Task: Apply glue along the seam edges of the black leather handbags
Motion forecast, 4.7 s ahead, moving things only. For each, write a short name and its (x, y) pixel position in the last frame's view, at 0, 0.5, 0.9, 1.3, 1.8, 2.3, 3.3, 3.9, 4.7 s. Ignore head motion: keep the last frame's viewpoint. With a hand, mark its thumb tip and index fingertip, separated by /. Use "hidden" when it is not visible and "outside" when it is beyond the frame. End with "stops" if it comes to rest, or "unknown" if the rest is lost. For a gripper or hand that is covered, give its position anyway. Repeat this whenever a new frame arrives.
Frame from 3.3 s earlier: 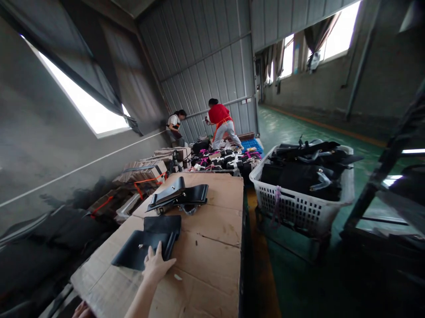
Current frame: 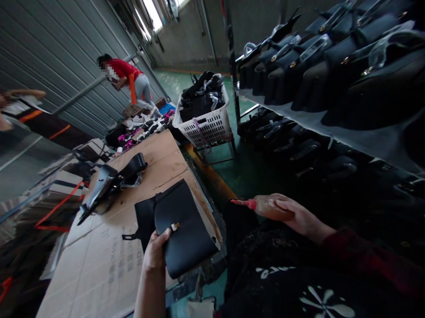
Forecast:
black leather handbag body: (178, 226) (181, 226) (183, 227) (185, 227) (184, 226) (185, 226) (185, 224) (187, 203) (191, 209)
glue bottle with red nozzle: (267, 207) (253, 195) (240, 190) (239, 191) (243, 200) (240, 193) (247, 223) (249, 195) (251, 204)
right hand: (275, 202)/(266, 200) (260, 195)/(258, 187) (245, 191)/(245, 183) (243, 192)/(244, 184) (248, 200)/(247, 192) (245, 191)/(246, 186) (256, 222)/(251, 215) (257, 191)/(255, 187) (258, 201)/(253, 196)

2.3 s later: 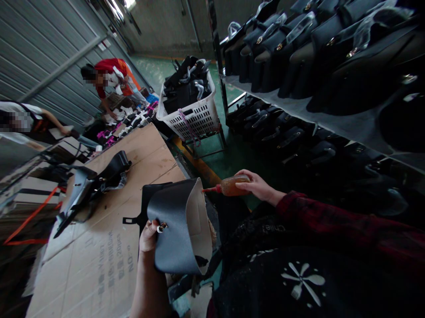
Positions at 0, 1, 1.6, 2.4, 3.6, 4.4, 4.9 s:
black leather handbag body: (176, 226) (176, 224) (176, 202) (181, 209) (181, 208) (181, 208) (184, 215)
glue bottle with red nozzle: (230, 186) (239, 217) (240, 187) (241, 196) (243, 207) (244, 215) (244, 214)
left hand: (158, 220)/(153, 225) (159, 218)/(155, 223) (159, 198)/(154, 203) (167, 204)/(163, 205) (169, 203)/(164, 202) (169, 203)/(166, 202) (169, 205)/(168, 200)
right hand: (235, 184)/(236, 179) (247, 215)/(242, 207) (247, 184)/(245, 179) (248, 193)/(243, 188) (251, 201)/(246, 196) (253, 209)/(246, 203) (252, 205)/(246, 201)

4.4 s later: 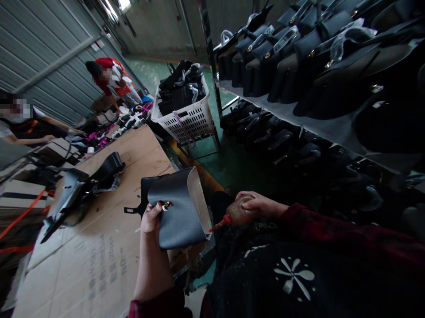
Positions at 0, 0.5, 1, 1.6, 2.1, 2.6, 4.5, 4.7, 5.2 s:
black leather handbag body: (175, 208) (179, 215) (146, 186) (159, 189) (166, 191) (167, 192) (172, 195) stops
glue bottle with red nozzle: (236, 214) (237, 213) (241, 202) (245, 190) (236, 181) (236, 184) (235, 183) (237, 188) (239, 190)
left hand: (163, 204)/(160, 203) (163, 206)/(163, 201) (133, 204)/(127, 191) unknown

